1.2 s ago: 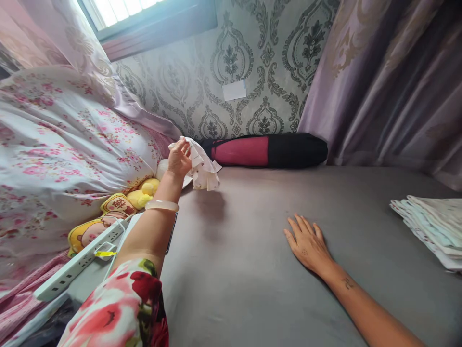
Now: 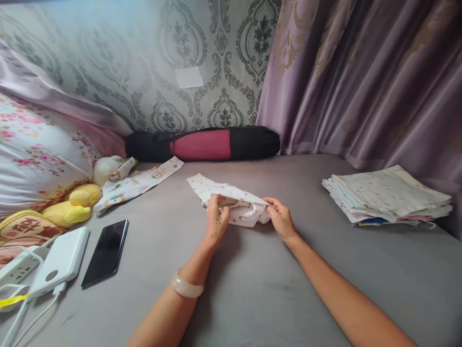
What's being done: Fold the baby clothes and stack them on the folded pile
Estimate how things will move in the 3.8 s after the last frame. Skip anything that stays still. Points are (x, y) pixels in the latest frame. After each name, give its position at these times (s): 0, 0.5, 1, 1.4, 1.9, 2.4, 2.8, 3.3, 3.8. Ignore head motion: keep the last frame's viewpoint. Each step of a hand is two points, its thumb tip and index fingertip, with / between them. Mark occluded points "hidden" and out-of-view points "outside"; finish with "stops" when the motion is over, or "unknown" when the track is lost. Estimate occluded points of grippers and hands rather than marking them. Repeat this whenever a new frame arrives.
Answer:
white patterned baby garment: (237, 202) (247, 213) (250, 218) (245, 217) (252, 214) (249, 219) (246, 215) (251, 216) (244, 216)
left hand: (226, 208)/(228, 200) (225, 198)/(223, 203) (226, 199)/(224, 201) (228, 201)/(222, 197) (226, 201)/(223, 198) (228, 200)/(226, 202) (233, 205)/(228, 203) (226, 197)/(227, 203) (219, 196)/(221, 205)
right hand: (266, 207)/(261, 202) (275, 209)/(272, 208) (280, 207)/(275, 208) (266, 214)/(261, 216) (279, 198)/(278, 197) (278, 212)/(270, 212) (269, 231)/(263, 236) (292, 197)/(283, 192) (270, 208)/(263, 207)

